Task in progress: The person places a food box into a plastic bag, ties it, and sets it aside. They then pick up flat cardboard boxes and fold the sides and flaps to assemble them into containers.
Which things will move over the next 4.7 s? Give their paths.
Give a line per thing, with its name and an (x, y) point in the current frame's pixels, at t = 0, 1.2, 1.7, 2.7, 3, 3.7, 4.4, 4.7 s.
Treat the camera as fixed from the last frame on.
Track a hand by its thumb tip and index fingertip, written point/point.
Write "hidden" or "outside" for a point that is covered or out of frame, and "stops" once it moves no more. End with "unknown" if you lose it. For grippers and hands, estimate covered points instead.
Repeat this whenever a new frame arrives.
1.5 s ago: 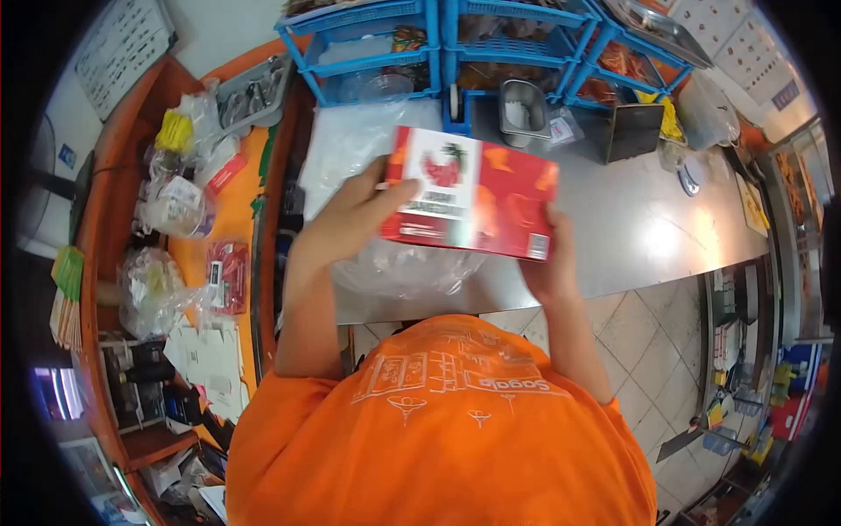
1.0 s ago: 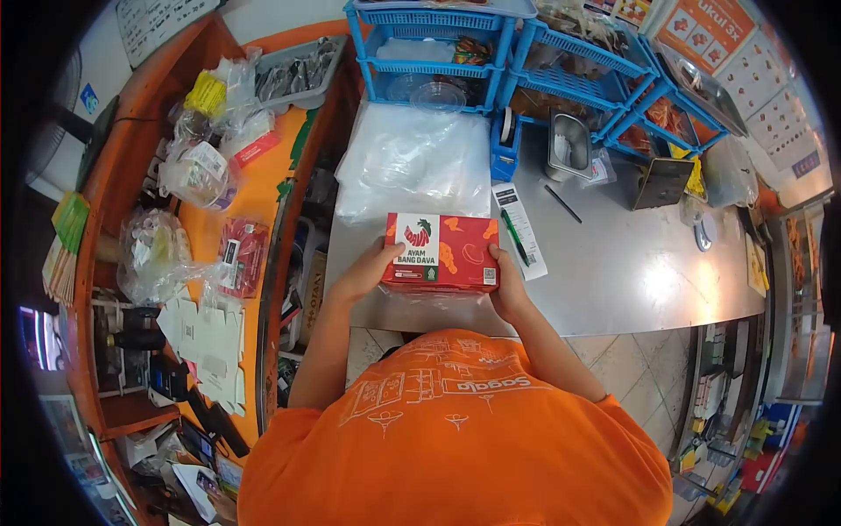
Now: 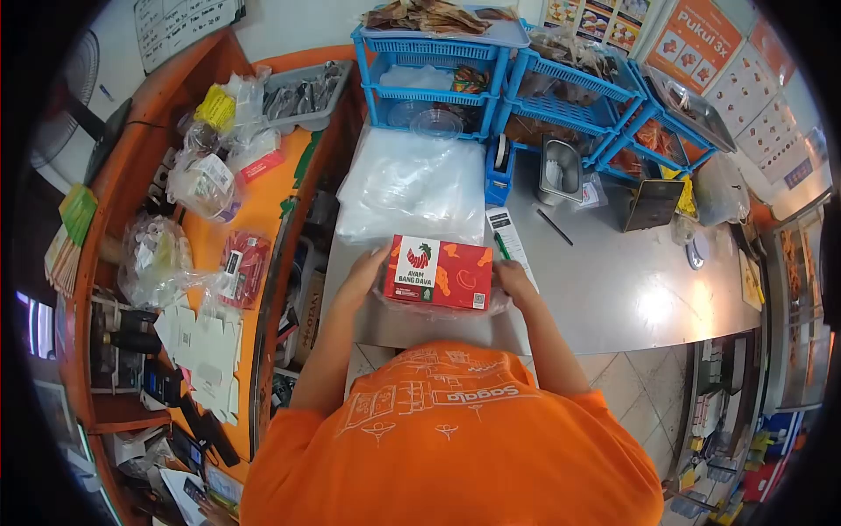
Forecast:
red printed food box: (439, 274) (408, 334) (428, 356) (437, 301) (362, 297) (356, 290) hidden hidden
clear plastic bag: (439, 297) (401, 311) (416, 349) (411, 300) (320, 298) (328, 306) hidden hidden
left hand: (385, 251)/(388, 257) (370, 276)/(365, 266) (435, 323)/(411, 269) (440, 335)/(443, 285) (316, 237)/(324, 216) (259, 346)/(245, 341) unknown
right hand: (490, 263)/(497, 264) (468, 292)/(471, 241) (390, 306)/(402, 313) (341, 262)/(364, 266) (475, 235)/(473, 200) (390, 261)/(376, 260) unknown

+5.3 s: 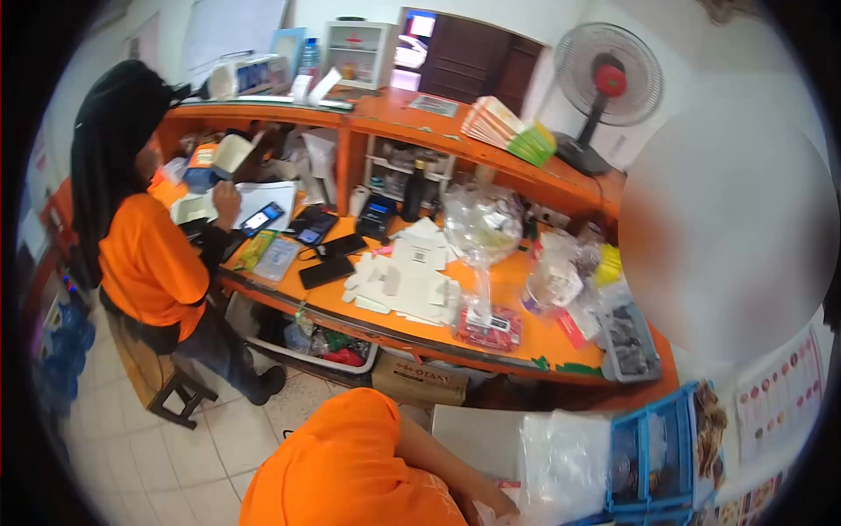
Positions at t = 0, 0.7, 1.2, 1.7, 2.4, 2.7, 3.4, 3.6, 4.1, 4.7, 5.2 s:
red printed food box: (506, 500) (484, 520) (482, 514) (488, 509) (490, 516) stops
clear plastic bag: (506, 506) (479, 522) (474, 521) (473, 524) (500, 514) (506, 501) stops
left hand: outside (495, 522)/(504, 522) (485, 520)/(497, 523) outside (498, 515)/(504, 516) (500, 511)/(503, 513) stops
right hand: (604, 515)/(605, 518) outside outside outside outside (483, 523)/(497, 521) (489, 523)/(487, 522) (489, 522)/(486, 521) (486, 523)/(485, 521) (493, 522)/(491, 523) outside

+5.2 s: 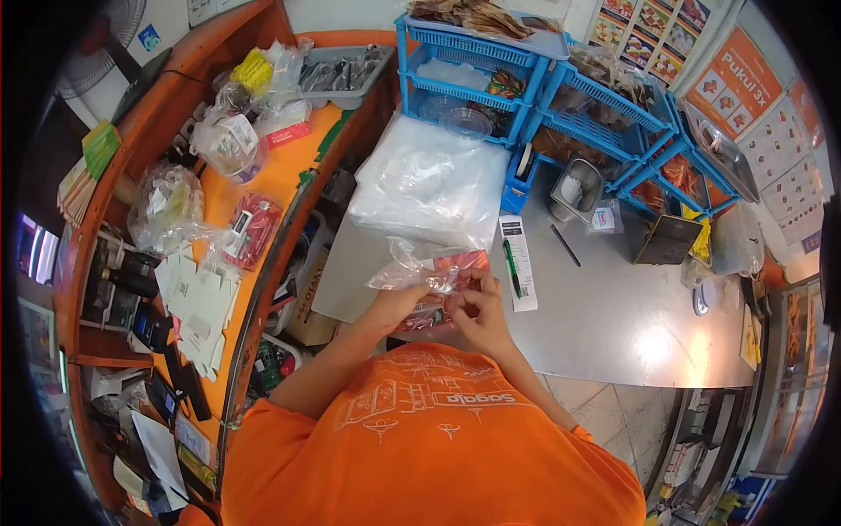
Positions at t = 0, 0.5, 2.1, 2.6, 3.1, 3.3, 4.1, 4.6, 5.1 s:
clear plastic bag: (427, 275) (423, 276) (422, 279) (432, 292) (445, 305) (451, 311) (447, 290) stops
white paper receipt: (518, 263) (518, 263) (518, 263) (518, 263) (518, 263) (518, 263) (530, 200) (412, 279) (414, 253)
left hand: (431, 283)/(439, 276) (434, 286)/(438, 282) (434, 282)/(441, 279) (441, 305)/(444, 292) (440, 317)/(451, 300) (438, 315)/(458, 297) (453, 261)/(449, 239) (411, 267)/(403, 253) (419, 238)/(406, 206)
right hand: (456, 303)/(459, 301) (441, 291)/(441, 283) (449, 300)/(447, 300) (455, 289)/(457, 286) (481, 276)/(486, 276) (470, 294)/(478, 284) (531, 224)/(536, 217) (514, 181)/(511, 187) (497, 198)/(496, 196)

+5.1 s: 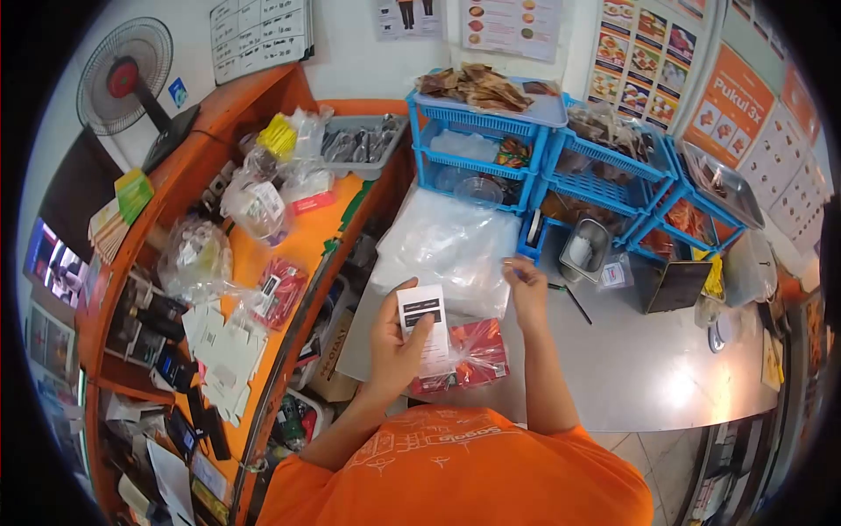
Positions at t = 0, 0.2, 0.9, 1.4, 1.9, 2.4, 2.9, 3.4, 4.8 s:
red printed food box: (460, 355) (460, 355) (472, 350) (465, 350) (468, 349) (470, 353) (451, 373) (405, 323) (296, 216)
clear plastic bag: (456, 355) (456, 355) (465, 351) (457, 350) (459, 348) (466, 361) (436, 378) (390, 302) (290, 206)
white paper receipt: (424, 329) (434, 334) (518, 388) (488, 377) (489, 376) (486, 379) (479, 393) hidden (314, 218)
flat cardboard box with white inside and colorful print: (227, 359) (227, 359) (227, 359) (227, 359) (227, 359) (227, 359) (227, 359) (227, 359) (163, 364)
left hand: (431, 314)/(418, 286) (441, 320)/(417, 277) (464, 365)/(466, 337) (465, 361)/(462, 355) (478, 352)/(477, 346) (466, 347)/(461, 336) (363, 356)/(355, 346) (263, 391)/(259, 389) (187, 398)/(189, 400)
right hand: (506, 269)/(505, 266) (451, 305)/(443, 297) (515, 361)/(543, 303) (489, 355)/(518, 308) (488, 354)/(516, 308) (486, 355)/(487, 356) (464, 362)/(482, 323) (401, 261)/(402, 273) (199, 359)/(197, 352)

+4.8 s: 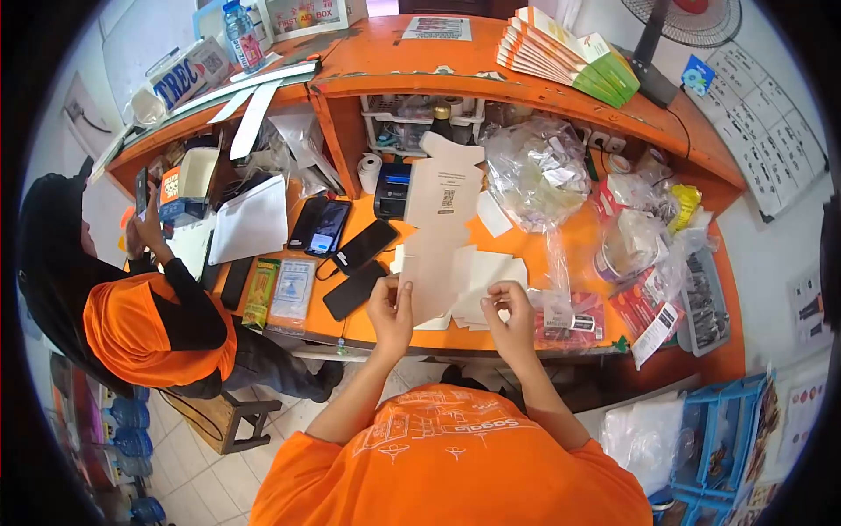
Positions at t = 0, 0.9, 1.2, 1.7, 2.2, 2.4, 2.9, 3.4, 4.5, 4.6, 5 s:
flat cardboard box with white inside and colorful print: (438, 230) (452, 281) (461, 284) (465, 285) (462, 280) (462, 281) (456, 267) (523, 281) (491, 322) stops
left hand: (410, 284)/(408, 286) (418, 283)/(419, 275) (418, 283)/(419, 278) (444, 303)/(435, 282) (435, 296)/(432, 296) (442, 289)/(420, 277) (430, 291)/(430, 267) (449, 319)/(473, 299) (457, 327)/(457, 332) (456, 328)/(457, 333) (452, 328)/(449, 328)
right hand: (486, 302)/(492, 293) (495, 365)/(498, 362) (486, 341)/(489, 340) (464, 341)/(471, 313) (467, 325)/(472, 309) (473, 322)/(474, 309) (486, 318)/(482, 300) (504, 316)/(502, 321) (464, 326)/(462, 328) stops

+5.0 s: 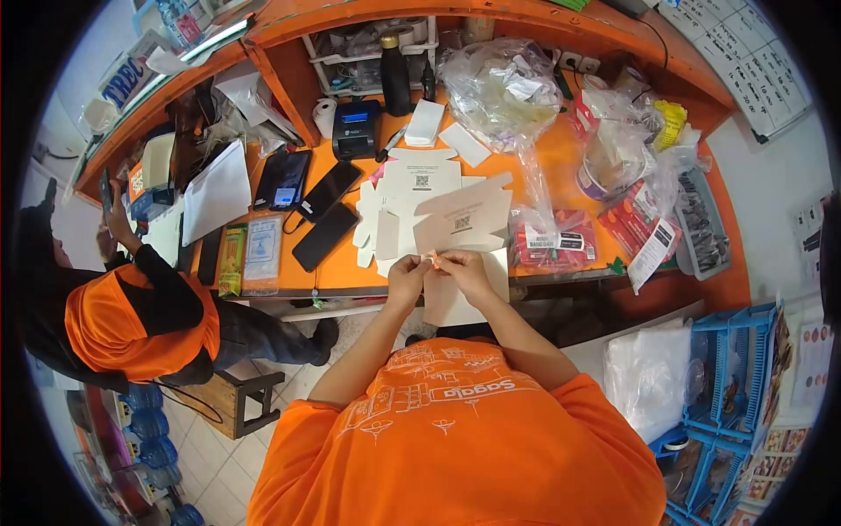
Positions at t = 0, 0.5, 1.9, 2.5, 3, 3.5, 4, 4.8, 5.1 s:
flat cardboard box with white inside and colorful print: (464, 250) (463, 245) (462, 244) (460, 242) (461, 245) (457, 245) (453, 243) (414, 215) (409, 210)
right hand: (437, 259)/(435, 262) (437, 257)/(436, 263) (435, 255)/(440, 252) (434, 256)/(431, 259) (434, 257)/(433, 260) (433, 258)/(428, 258) (435, 259)/(438, 260) (430, 293)/(428, 270) (436, 288)/(434, 285)

